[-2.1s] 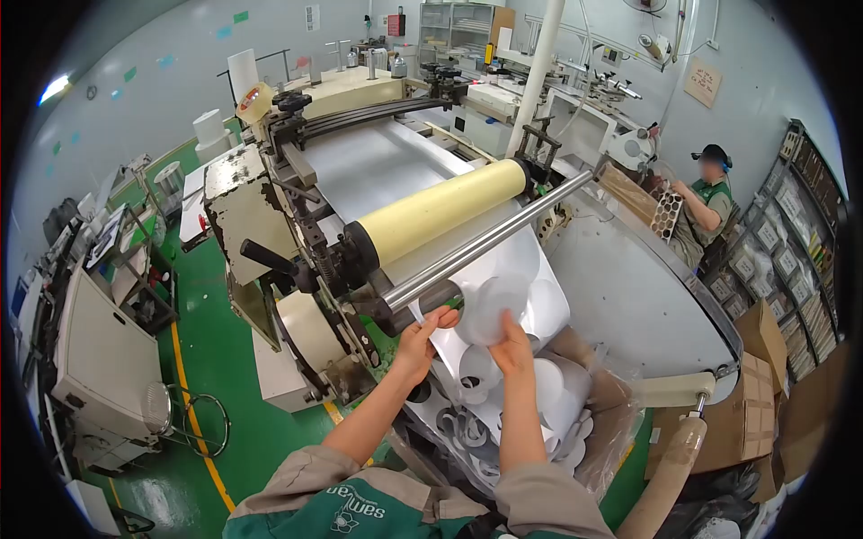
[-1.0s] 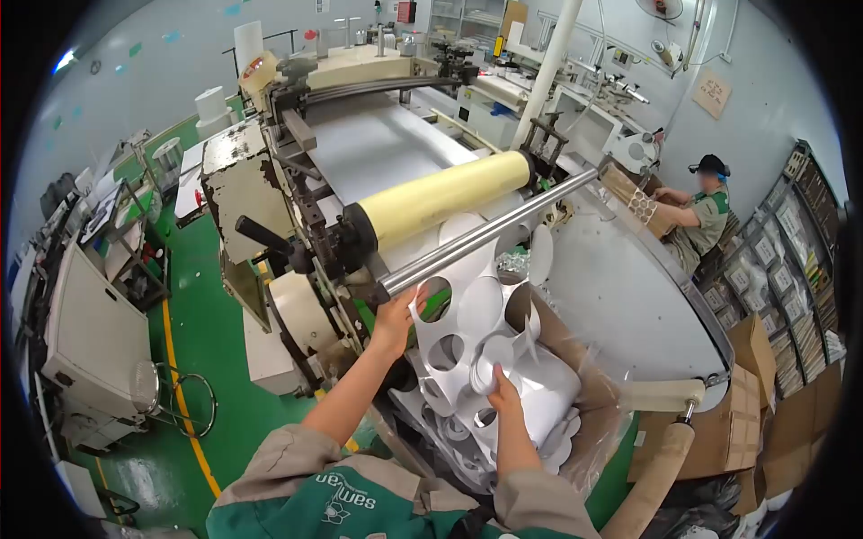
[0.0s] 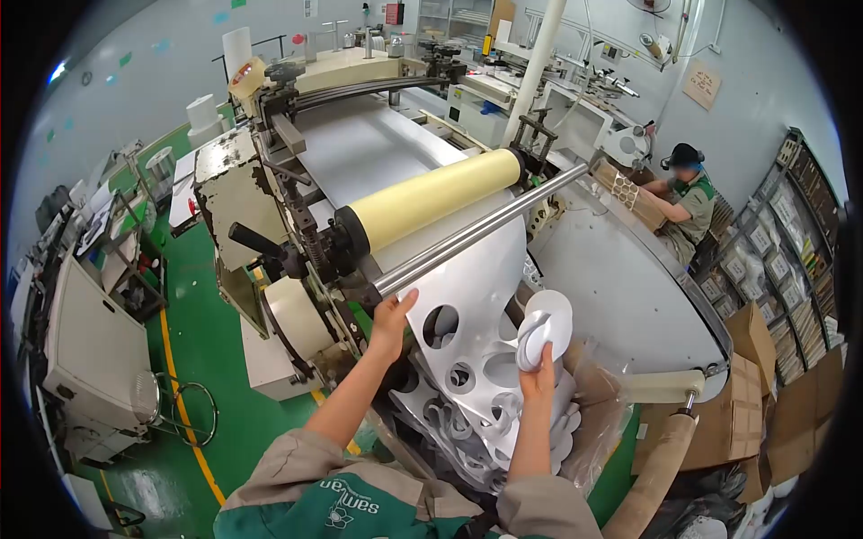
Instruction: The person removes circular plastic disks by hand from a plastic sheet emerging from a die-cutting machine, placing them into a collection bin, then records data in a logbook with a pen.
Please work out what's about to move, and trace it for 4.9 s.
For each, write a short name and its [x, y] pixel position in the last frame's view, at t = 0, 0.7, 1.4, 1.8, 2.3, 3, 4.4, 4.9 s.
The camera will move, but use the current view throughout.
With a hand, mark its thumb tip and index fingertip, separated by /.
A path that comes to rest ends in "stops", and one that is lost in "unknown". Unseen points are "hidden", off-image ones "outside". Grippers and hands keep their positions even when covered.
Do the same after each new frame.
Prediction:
silver-white die-cut plastic sheet: [469, 294] [465, 287] [455, 285] [472, 262] [472, 284] [495, 299] [449, 277] [459, 276]
stack of white plastic disks: [542, 331] [527, 315] [519, 302] [459, 283] [520, 337] [575, 398] [495, 300] [524, 309]
left hand: [416, 294]/[417, 290] [403, 273]/[404, 263] [393, 263]/[403, 259] [413, 287]/[426, 280] [416, 286]/[425, 278] [429, 295]/[435, 289] [413, 284]/[417, 279] [402, 278]/[410, 269]
right hand: [550, 342]/[544, 332] [527, 321]/[523, 309] [525, 309]/[518, 298] [465, 287]/[466, 274] [517, 349]/[517, 340] [579, 407]/[584, 396] [499, 310]/[501, 296] [525, 316]/[518, 304]

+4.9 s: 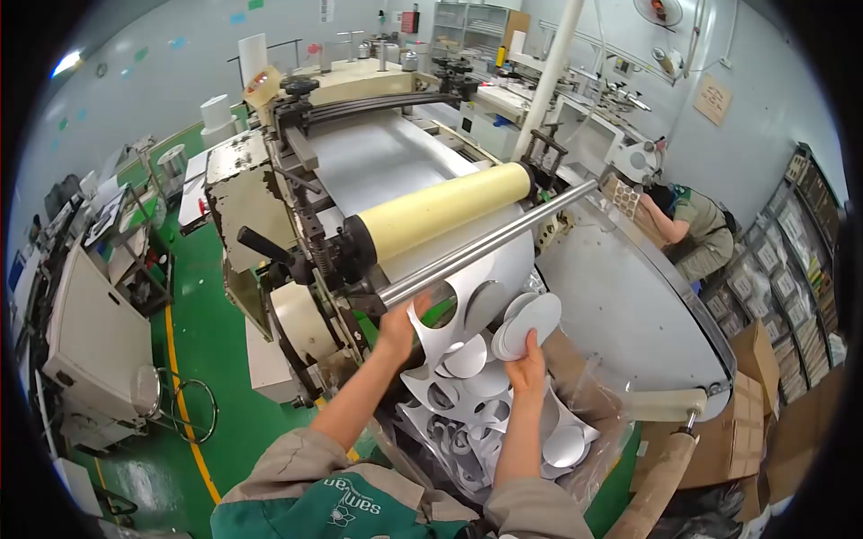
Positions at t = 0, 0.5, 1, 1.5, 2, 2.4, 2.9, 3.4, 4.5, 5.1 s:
silver-white die-cut plastic sheet: [465, 290] [501, 282] [469, 280] [492, 284] [496, 278] [470, 285] [455, 298] [486, 319] [470, 317] [497, 318]
stack of white plastic disks: [529, 325] [449, 314] [494, 293] [491, 328] [456, 293] [494, 319] [476, 299] [484, 432] hidden hidden
left hand: [408, 289]/[417, 280] [419, 315]/[434, 310] [396, 273]/[410, 266] [424, 313]/[435, 307] [408, 286]/[421, 274] [410, 301]/[425, 296] [412, 286]/[423, 279] [443, 305]/[458, 303] [464, 369]/[464, 363] [490, 399]/[494, 396]
right hand: [530, 331]/[523, 319] [454, 312]/[453, 302] [502, 299]/[504, 284] [498, 332]/[491, 323] [462, 293]/[462, 279] [499, 325]/[493, 313] [487, 309]/[482, 294] [481, 447]/[488, 428] outside [526, 427]/[533, 411]

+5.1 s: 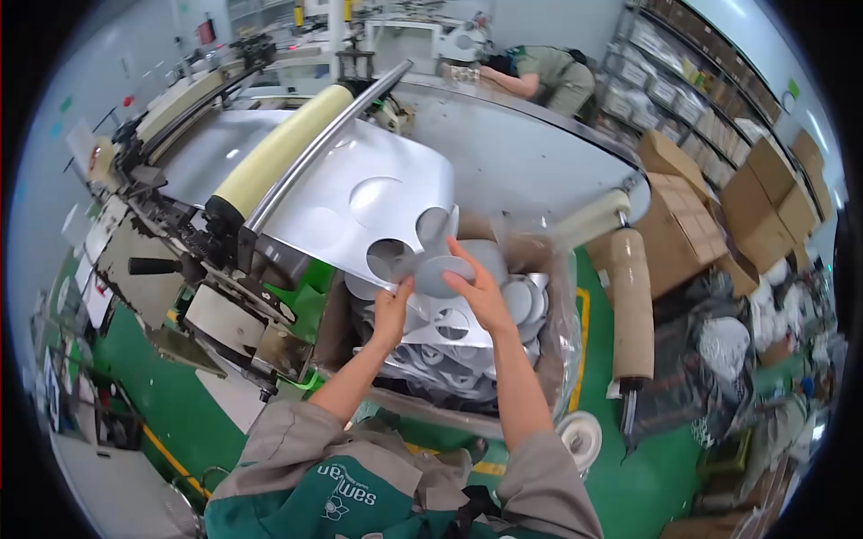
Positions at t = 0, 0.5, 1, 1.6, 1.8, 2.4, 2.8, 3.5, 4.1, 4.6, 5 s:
silver-white die-cut plastic sheet: [371, 209] [382, 222] [375, 212] [341, 210] [344, 202] [326, 195] [325, 213] [319, 197] [330, 187] [337, 206] [312, 206]
stack of white plastic disks: [444, 276] [481, 246] [438, 233] [361, 199] [325, 213] [336, 223] [352, 188] [332, 232] [323, 221] [390, 202] [384, 204]
left hand: [409, 281]/[413, 279] [362, 262]/[366, 263] [325, 246]/[324, 243] [303, 238]/[306, 235] [305, 241]/[314, 239] [300, 239]/[307, 233] [277, 231]/[283, 224] [316, 246]/[324, 240] [302, 237]/[313, 231] [286, 225]/[292, 221] [283, 229]/[290, 227]
right hand: [450, 280]/[449, 264] [486, 247]/[486, 228] [439, 235]/[435, 224] [366, 202]/[367, 196] [334, 212]/[336, 209] [345, 220]/[346, 210] [354, 193]/[354, 182] [333, 231]/[329, 223] [329, 218]/[326, 210] [396, 197]/[389, 192] [386, 202]/[387, 193]

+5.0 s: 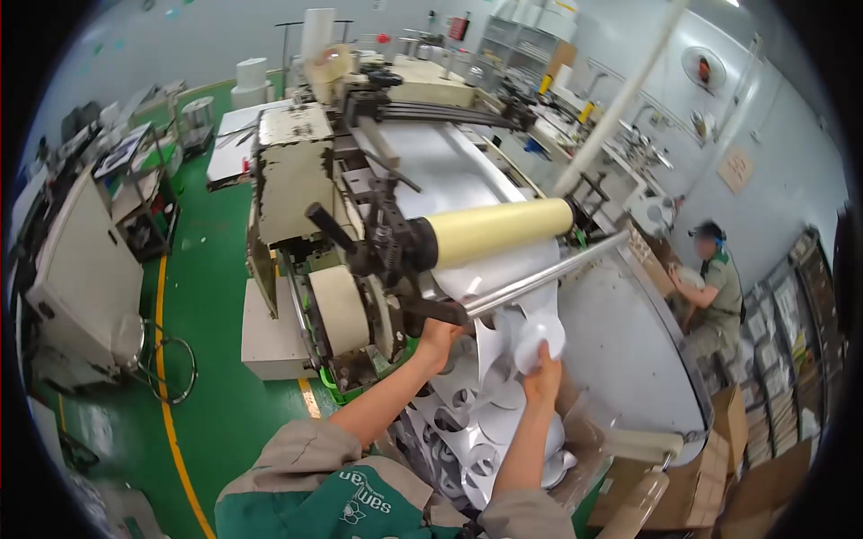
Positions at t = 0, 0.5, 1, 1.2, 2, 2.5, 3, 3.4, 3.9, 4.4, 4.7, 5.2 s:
silver-white die-cut plastic sheet: [499, 310] [479, 327] [522, 330] [520, 338] [508, 312] [506, 315] [503, 316] [506, 299] [489, 308] [493, 310] [496, 314] [512, 309]
stack of white plastic disks: [538, 342] [496, 293] [507, 437] [507, 426] [508, 352] [558, 360] [553, 358] [520, 337] [516, 325] [543, 355] [519, 326] [549, 357]
left hand: [462, 305]/[468, 307] [461, 313]/[466, 309] [453, 299]/[466, 296] [466, 313]/[472, 310] [476, 355]/[482, 349] [471, 325]/[472, 317] [462, 319]/[462, 314] [464, 323]/[468, 316] [454, 301]/[462, 295] stops
right hand: [542, 344]/[545, 334] [500, 299]/[506, 293] [506, 438]/[505, 440] [471, 474]/[473, 474] [526, 364]/[531, 344] [559, 361]/[567, 350] [553, 361]/[552, 349] [533, 343]/[526, 333] [519, 327]/[521, 313] [551, 353]/[544, 343] [526, 328]/[522, 318] [556, 356]/[555, 346]

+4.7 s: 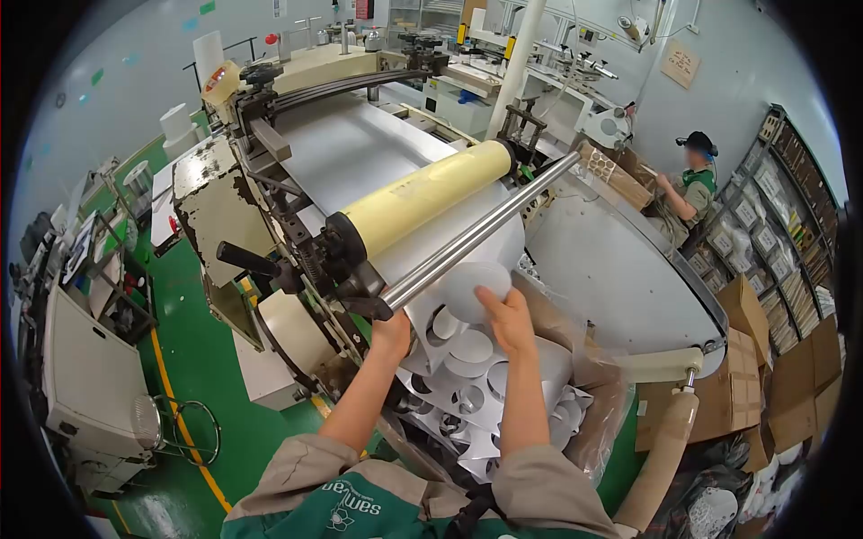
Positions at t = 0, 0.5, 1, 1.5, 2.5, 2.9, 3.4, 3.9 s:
silver-white die-cut plastic sheet: [452, 283] [467, 273] [472, 272] [461, 277] [459, 287] [446, 277] [439, 293] [414, 264]
stack of white plastic disks: [476, 290] [525, 310] [486, 295] [523, 309] [539, 300] [439, 302] [512, 329] [466, 305]
left hand: [400, 286]/[405, 278] [399, 289]/[409, 280] [413, 297]/[420, 289] [398, 291]/[406, 283] [389, 283]/[401, 272] [411, 294]/[416, 283] [395, 281]/[403, 280] [410, 297]/[420, 293]
right hand: [483, 291]/[478, 280] [532, 308]/[530, 296] [489, 295]/[486, 281] [523, 307]/[524, 298] [543, 302]/[540, 290] [448, 297]/[449, 282] [512, 328]/[517, 309] [470, 305]/[469, 295]

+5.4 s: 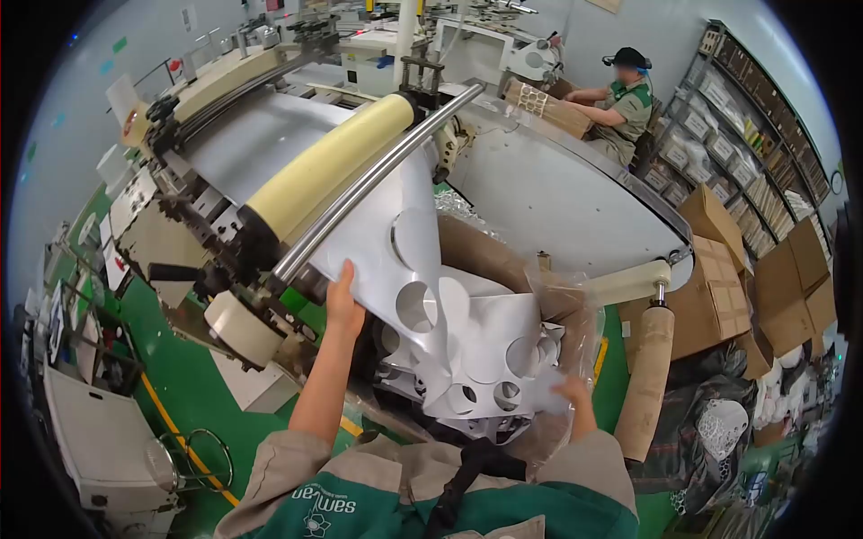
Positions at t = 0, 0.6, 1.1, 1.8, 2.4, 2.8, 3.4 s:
silver-white die-cut plastic sheet: [391, 249] [386, 236] [388, 244] [393, 245] [397, 231] [385, 224] [404, 235]
stack of white plastic disks: [543, 392] [552, 282] [473, 305] [456, 303] [420, 286] [481, 276] [466, 307]
left hand: [347, 260]/[355, 250] [369, 280]/[377, 275] [420, 323]/[426, 322] [414, 314]/[418, 314] [395, 298]/[393, 287] [351, 257]/[340, 237] [375, 279]/[390, 276]
right hand: [551, 387]/[558, 375] [551, 274]/[558, 271] [486, 310]/[479, 296] [466, 310]/[465, 286] [430, 290]/[433, 269] [477, 284]/[487, 260] [472, 308]/[463, 290]

